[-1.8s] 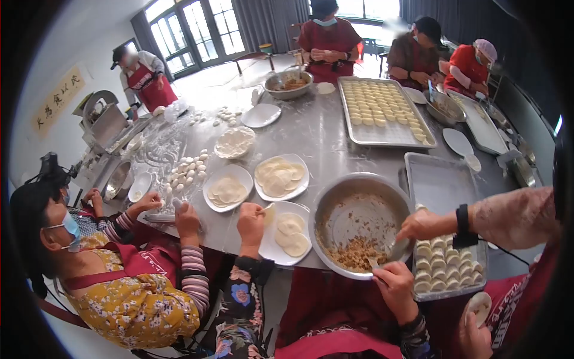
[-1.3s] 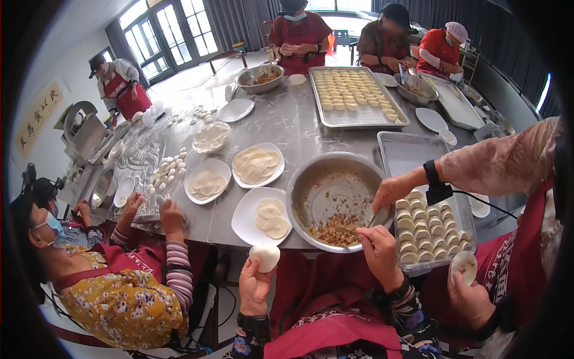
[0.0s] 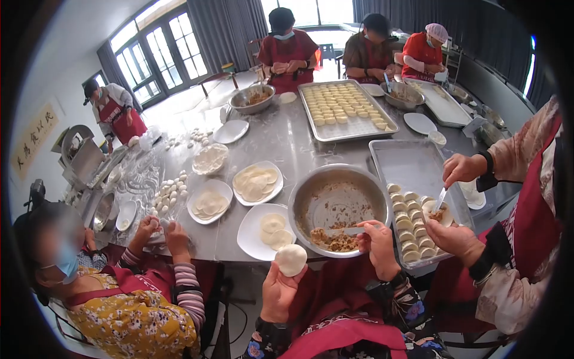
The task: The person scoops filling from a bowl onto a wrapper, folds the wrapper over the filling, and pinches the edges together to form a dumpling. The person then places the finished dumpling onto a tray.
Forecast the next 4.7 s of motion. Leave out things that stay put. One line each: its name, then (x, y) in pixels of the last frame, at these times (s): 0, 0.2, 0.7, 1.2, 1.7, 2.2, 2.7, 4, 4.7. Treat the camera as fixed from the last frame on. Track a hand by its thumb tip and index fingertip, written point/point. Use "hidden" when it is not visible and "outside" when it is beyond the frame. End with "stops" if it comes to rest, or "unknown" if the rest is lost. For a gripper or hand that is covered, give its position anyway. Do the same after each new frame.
flat metal filling spatula: (346, 231) (353, 236) (345, 275) (356, 269) (363, 262) (363, 260) (361, 261) (373, 244) (373, 244)
round dough wrapper (dumpling): (291, 259) (300, 255) (329, 264) (330, 271) (330, 272) (329, 273) (332, 274) (344, 282) (340, 281)
left hand: (273, 261)/(284, 250) (276, 257)/(294, 244) (297, 265)/(325, 249) (296, 268)/(326, 257) (301, 267)/(328, 258) (298, 266)/(326, 259) (306, 268)/(332, 261) (320, 277)/(343, 268) (340, 290)/(338, 269)
right hand: (367, 226)/(361, 226) (379, 234)/(371, 231) (361, 294)/(354, 289) (384, 262)/(376, 261) (392, 251)/(383, 252) (394, 249)/(385, 250) (387, 247)/(379, 249) (352, 289)/(355, 288) (360, 277)/(359, 267)

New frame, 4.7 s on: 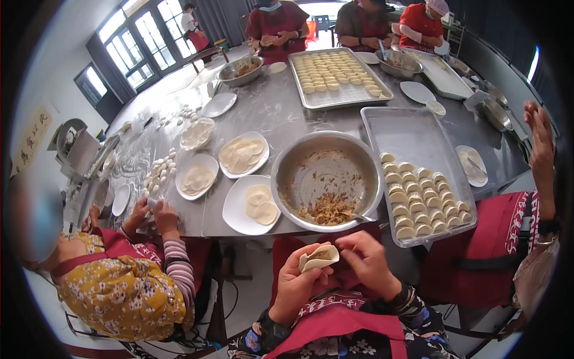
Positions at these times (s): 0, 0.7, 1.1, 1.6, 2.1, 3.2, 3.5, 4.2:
round dough wrapper (dumpling): (319, 258) (318, 256) (321, 260) (319, 262) (323, 266) (331, 267) stops
left hand: (319, 268)/(317, 244) (323, 264)/(320, 244) (325, 265)/(323, 248) (321, 266)/(319, 247) (329, 271)/(325, 246) (336, 273)/(339, 253) (333, 270)/(329, 243) (334, 270)/(338, 253)
right hand: (343, 254)/(341, 243) (332, 259)/(336, 253) (334, 259)/(338, 253) (333, 266)/(337, 259) (336, 266)/(337, 258) stops

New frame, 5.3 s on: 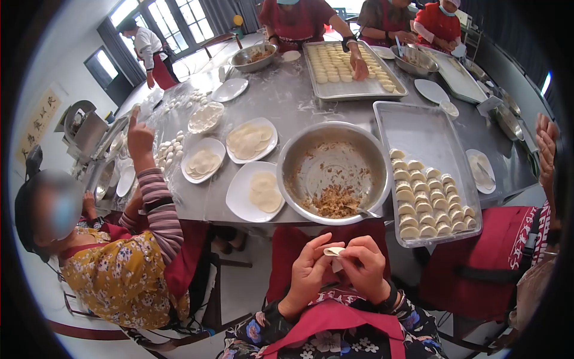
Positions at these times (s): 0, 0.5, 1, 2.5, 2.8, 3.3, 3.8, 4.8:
round dough wrapper (dumpling): (335, 254) (343, 256) (338, 255) (337, 260) (341, 261) (360, 257) (367, 258) (350, 258)
left hand: (329, 254)/(332, 236) (340, 263)/(345, 246) (339, 264)/(340, 239) (342, 265)/(339, 248) (347, 270)/(342, 243) (327, 245)/(356, 239) (335, 243)/(365, 241) (333, 239)/(362, 240)
right hand: (339, 257)/(344, 252) (343, 258)/(349, 252) (339, 256)/(343, 253) (340, 260)/(336, 251) (347, 260)/(343, 249) (358, 258)/(359, 235) (369, 253)/(366, 235) (353, 257)/(349, 246)

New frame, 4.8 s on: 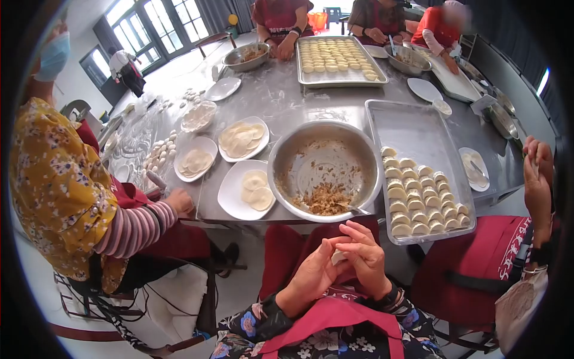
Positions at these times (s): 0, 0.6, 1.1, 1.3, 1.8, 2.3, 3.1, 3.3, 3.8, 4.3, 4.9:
round dough wrapper (dumpling): (339, 257) (334, 262) (337, 263) (338, 263) (341, 264) (359, 259) (386, 223) (406, 169) (383, 145) (382, 148) (382, 142)
left hand: (321, 238)/(350, 238) (327, 237)/(356, 245) (334, 241)/(356, 250) (335, 244)/(356, 253) (333, 244)/(363, 250) (340, 242)/(369, 241) (354, 215)/(374, 210) (275, 206)/(299, 198) (204, 217)/(217, 206) (204, 214)/(215, 206) (241, 183)/(236, 178)
right hand: (342, 255)/(338, 244) (339, 261)/(335, 255) (340, 273)/(337, 268) (339, 278)/(338, 273) (347, 269)/(343, 264) (367, 259)/(362, 247) (386, 228)/(387, 210) (406, 170)/(405, 164) (384, 140)/(384, 136) (387, 143)/(386, 140) (386, 147)/(384, 139)

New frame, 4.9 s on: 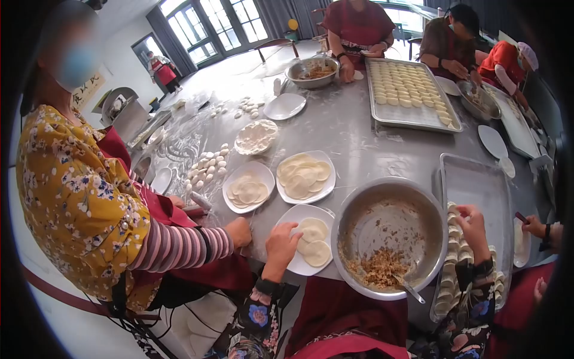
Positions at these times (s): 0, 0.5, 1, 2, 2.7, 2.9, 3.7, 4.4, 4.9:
round dough wrapper: (311, 232) (315, 231) (313, 233) (319, 235) (293, 235) (295, 244) (303, 231) (293, 233) (292, 235)
left hand: (301, 233)/(296, 225) (310, 223)/(307, 220) (310, 225)/(302, 218) (316, 227)/(314, 222) (279, 233)/(275, 230) (286, 244)/(282, 241) (299, 227)/(295, 220) (289, 223)/(285, 220) (286, 225)/(288, 224)
right hand: (458, 220)/(458, 210) (425, 304)/(430, 292) (421, 316)/(428, 305) (412, 325)/(417, 316) (402, 336)/(406, 328) (401, 337)/(406, 329) (405, 343)/(407, 336) (435, 350)/(406, 350) outside/(406, 344)

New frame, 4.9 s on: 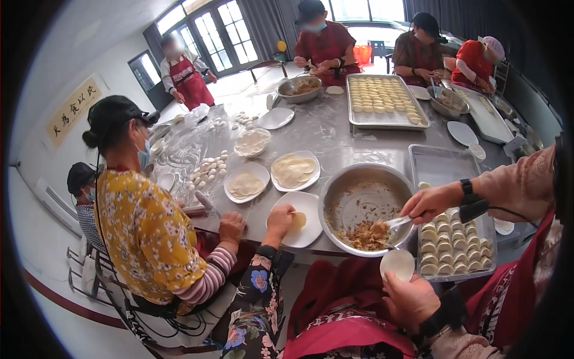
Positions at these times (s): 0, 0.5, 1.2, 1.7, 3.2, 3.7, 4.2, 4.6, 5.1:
flat metal filling spatula: (396, 248) (396, 248) (396, 248) (396, 248) (396, 248) (388, 249) (379, 237) (379, 231) (368, 239)
round dough wrapper: (297, 220) (294, 219) (295, 223) (260, 205) (297, 241) (299, 236) (306, 254) (309, 253) (319, 252)
left hand: (292, 213)/(293, 212) (284, 214)/(290, 210) (293, 220)/(294, 217) (255, 206)/(257, 201) (264, 242)/(296, 227) (298, 238)/(298, 226) (295, 251)/(303, 245) (296, 250)/(306, 244) (302, 248)/(316, 243)
right hand: (384, 293)/(387, 284) (315, 267)/(314, 258) (287, 256)/(288, 237) (293, 256)/(294, 243) (406, 274)/(408, 266) (393, 263)/(398, 244) (385, 235)/(386, 232) (392, 230)/(391, 225) (382, 236)/(378, 233)

